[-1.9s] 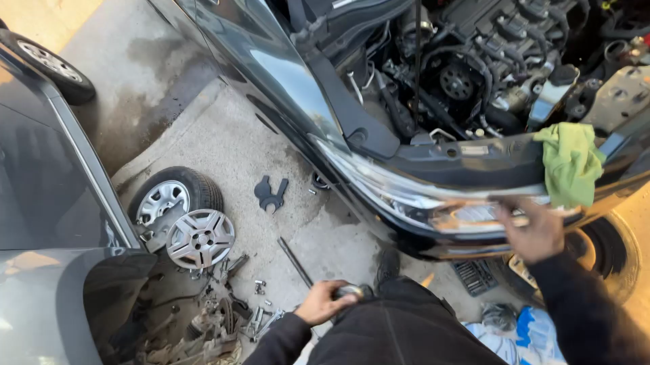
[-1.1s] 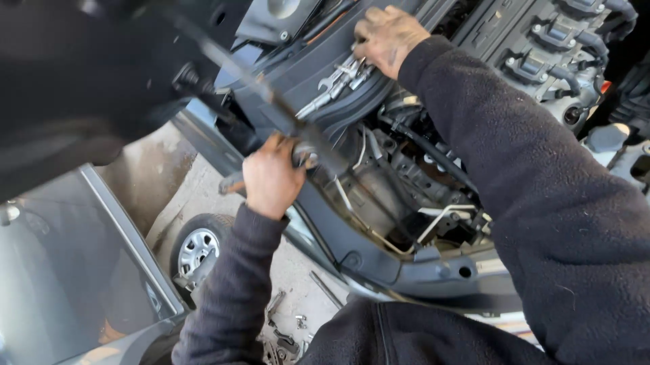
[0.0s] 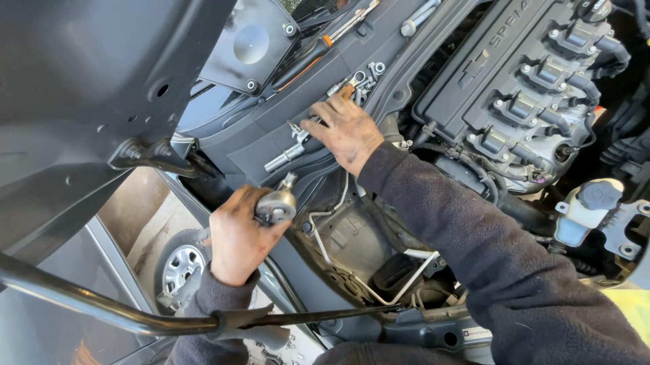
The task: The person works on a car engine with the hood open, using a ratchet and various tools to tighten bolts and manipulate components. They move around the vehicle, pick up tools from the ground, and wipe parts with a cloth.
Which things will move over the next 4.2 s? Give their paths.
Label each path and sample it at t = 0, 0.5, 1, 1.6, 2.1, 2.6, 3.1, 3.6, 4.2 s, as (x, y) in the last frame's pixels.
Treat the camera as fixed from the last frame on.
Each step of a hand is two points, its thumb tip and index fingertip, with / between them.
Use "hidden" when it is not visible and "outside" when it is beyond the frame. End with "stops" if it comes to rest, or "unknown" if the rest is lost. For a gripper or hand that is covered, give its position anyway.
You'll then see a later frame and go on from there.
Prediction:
large chrome ratchet with worn grip: (262, 212) (265, 221) (273, 226) (276, 235) (281, 234) (278, 244) (281, 244) (283, 246) (285, 249)
long steel bolt with washer: (420, 16) (420, 16) (420, 16) (420, 16) (420, 16) (420, 16) (422, 16) (434, 0) (434, 0)
left hand: (287, 216)/(274, 194) (290, 224)/(277, 202) (296, 231)/(286, 209) (298, 239)/(287, 219) (302, 242)/(292, 217) (304, 243)/(289, 224) (305, 246)/(293, 224) (310, 249)/(297, 225) (308, 253)/(297, 227)
right hand: (333, 145)/(308, 126) (367, 88)/(374, 79) (354, 79)/(369, 71) (365, 84)/(359, 80) (368, 71)/(364, 65) outside (409, 30)/(428, 2) (371, 108)/(377, 87) (392, 64)/(398, 38)

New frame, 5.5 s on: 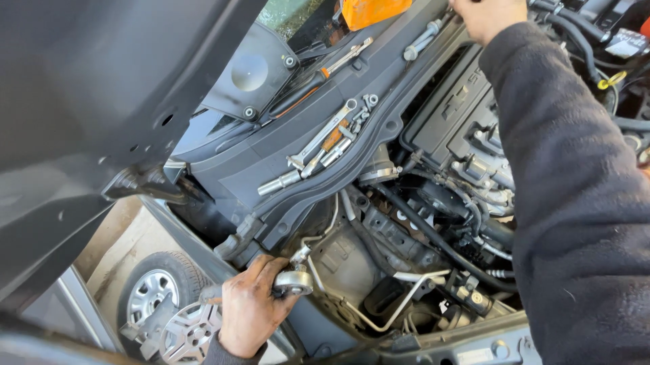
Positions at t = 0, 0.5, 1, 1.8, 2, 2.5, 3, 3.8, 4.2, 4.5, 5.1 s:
large chrome ratchet with worn grip: (274, 286) outside outside outside outside outside (497, 261) (490, 258) (491, 260) (486, 260) (486, 255)
silver combination wrench: (324, 133) (324, 133) (324, 133) (324, 133) (324, 133) (324, 133) (324, 133) (324, 133) (339, 119) (333, 124) (320, 133)
small ratchet with orange handle: (330, 142) (330, 142) (330, 142) (330, 142) (330, 142) (330, 142) (330, 142) (311, 140) hidden hidden hidden
chrome socket: hidden hidden outside outside outside outside (512, 249) (501, 253) (501, 253) (496, 251) hidden
left hand: (299, 288)/(287, 263) outside/(244, 352) outside outside outside outside/(319, 352) (311, 173)/(301, 160) (295, 150)/(281, 142) (341, 136)/(341, 120) (341, 130)/(338, 121) (347, 125)/(342, 121)
right hand: outside outside outside outside outside/(329, 355) outside (541, 244)/(497, 240) (516, 249)/(486, 240) (517, 248)/(481, 243) (512, 245)/(477, 251) (512, 245)/(483, 242)

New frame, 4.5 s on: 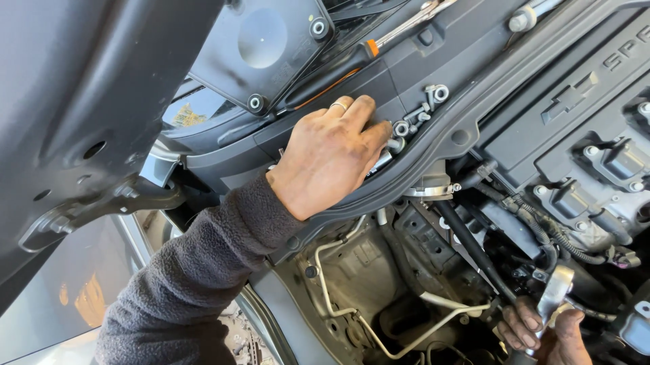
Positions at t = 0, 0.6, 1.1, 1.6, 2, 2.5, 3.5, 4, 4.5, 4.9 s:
large chrome ratchet with worn grip: (541, 319) (543, 310) (541, 300) (544, 292) (542, 288) (537, 293) (521, 327) (533, 331) stops
pliers with orange and black handles: (369, 50) (369, 50) (365, 52) (377, 15) (377, 25) (377, 25) (377, 25) (377, 25) (396, 28) outside
silver combination wrench: (372, 131) (354, 143) (340, 152) stops
black plastic housing with round dimple: (263, 39) (263, 39) (263, 39) (263, 39) (265, 22) (250, 44) stops
chrome socket: (560, 312) hidden hidden hidden hidden hidden (509, 318) (521, 325) hidden hidden
left hand: (379, 147)/(377, 133) (389, 142)/(384, 135) (345, 80)/(315, 96) (349, 35)/(330, 30) (283, 88)/(277, 95) (272, 120)/(252, 114) (421, 274)/(458, 262) (506, 264)/(535, 251) (403, 50)/(374, 38) (356, 30)/outside
right hand: (585, 314)/(532, 303) (584, 310)/(543, 292) (577, 301)/(540, 283) (576, 293)/(541, 268) (576, 285)/(544, 268) (571, 280)/(539, 268) (536, 301)/(517, 267) (562, 304)/(528, 270) (560, 308)/(530, 275) (559, 309)/(527, 274)

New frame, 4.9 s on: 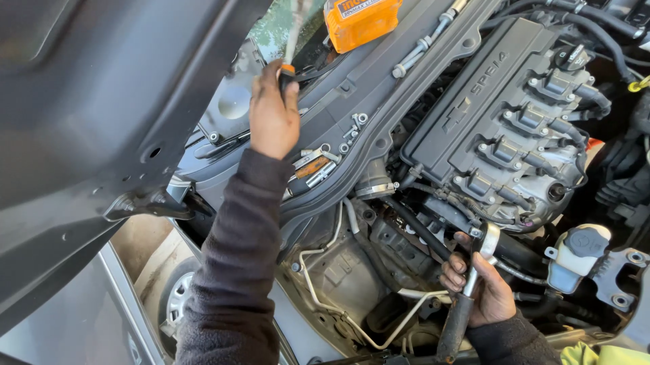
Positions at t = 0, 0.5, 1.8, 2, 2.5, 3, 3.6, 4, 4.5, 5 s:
pliers with orange and black handles: (287, 66) (316, 23) hidden hidden hidden hidden hidden hidden hidden hidden
thin flat screwdriver: hidden hidden (289, 119) (283, 120) (281, 81) (259, 88) stops
long steel bolt with washer: (410, 59) (410, 59) (410, 59) (410, 59) (410, 59) (410, 59) (410, 59) (410, 59) (440, 36) (427, 46)
left hand: (297, 84)/(279, 59) (312, 51)/(310, 18) (284, 129)/(282, 115) (267, 125)/(273, 123) (265, 94)/(268, 71) (380, 78)/(382, 43) (329, 126)/(329, 97) (269, 159)/(258, 158) (417, 67)/(420, 60) (398, 69)/(400, 68)

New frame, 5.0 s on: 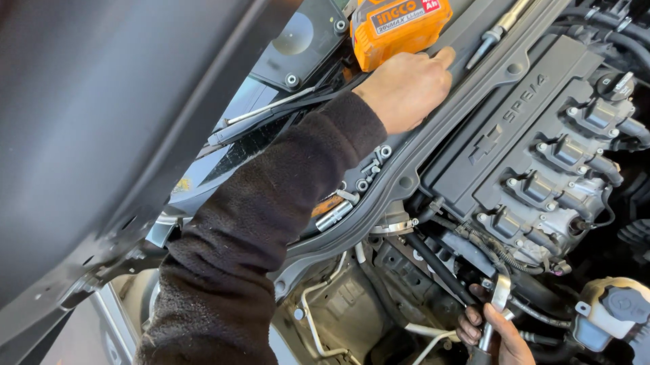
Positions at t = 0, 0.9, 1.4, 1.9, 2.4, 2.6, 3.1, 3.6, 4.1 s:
large chrome ratchet with worn grip: (487, 333) (489, 339) (490, 342) (492, 340) (495, 344) (497, 342) stops
silver combination wrench: (320, 202) (320, 202) (320, 198) (321, 195) (376, 132) (400, 125) (384, 134) stops
long steel bolt with washer: (465, 74) (435, 101) (435, 101) (435, 101) (435, 101) (435, 101) hidden hidden hidden
left hand: (426, 96)/(428, 95) (330, 199)/(326, 181) (345, 169)/(336, 168) (308, 213)/(288, 208) (371, 147)/(351, 142) (387, 131)/(381, 122) (304, 224)/(289, 214) (258, 201)/(259, 190) (273, 214)/(267, 201)
right hand: (493, 309)/(473, 289) (492, 310)/(475, 292) (497, 314)/(477, 295) (494, 312)/(477, 294) (498, 313)/(480, 296) (500, 314)/(482, 296) (501, 310)/(486, 299) stops

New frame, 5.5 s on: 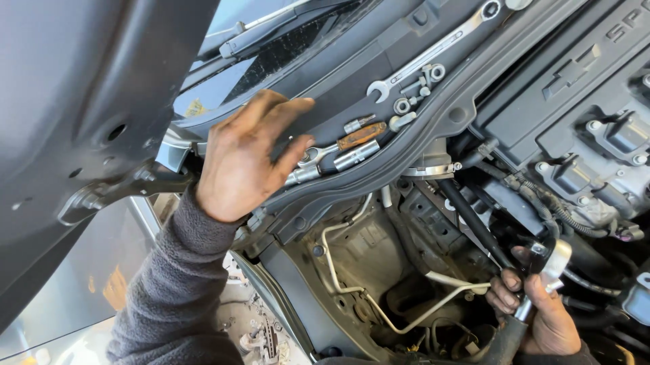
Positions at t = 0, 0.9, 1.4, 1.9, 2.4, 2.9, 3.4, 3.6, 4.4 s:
large chrome ratchet with worn grip: (525, 307) outside outside outside outside outside outside outside outside
chrome socket: (552, 286) outside hidden hidden hidden outside outside outside outside
left hand: (309, 139)/(307, 99) (285, 298)/(280, 282) outside outside outside outside outside outside outside
right hand: (538, 281)/(518, 256) outside outside outside outside outside outside outside outside

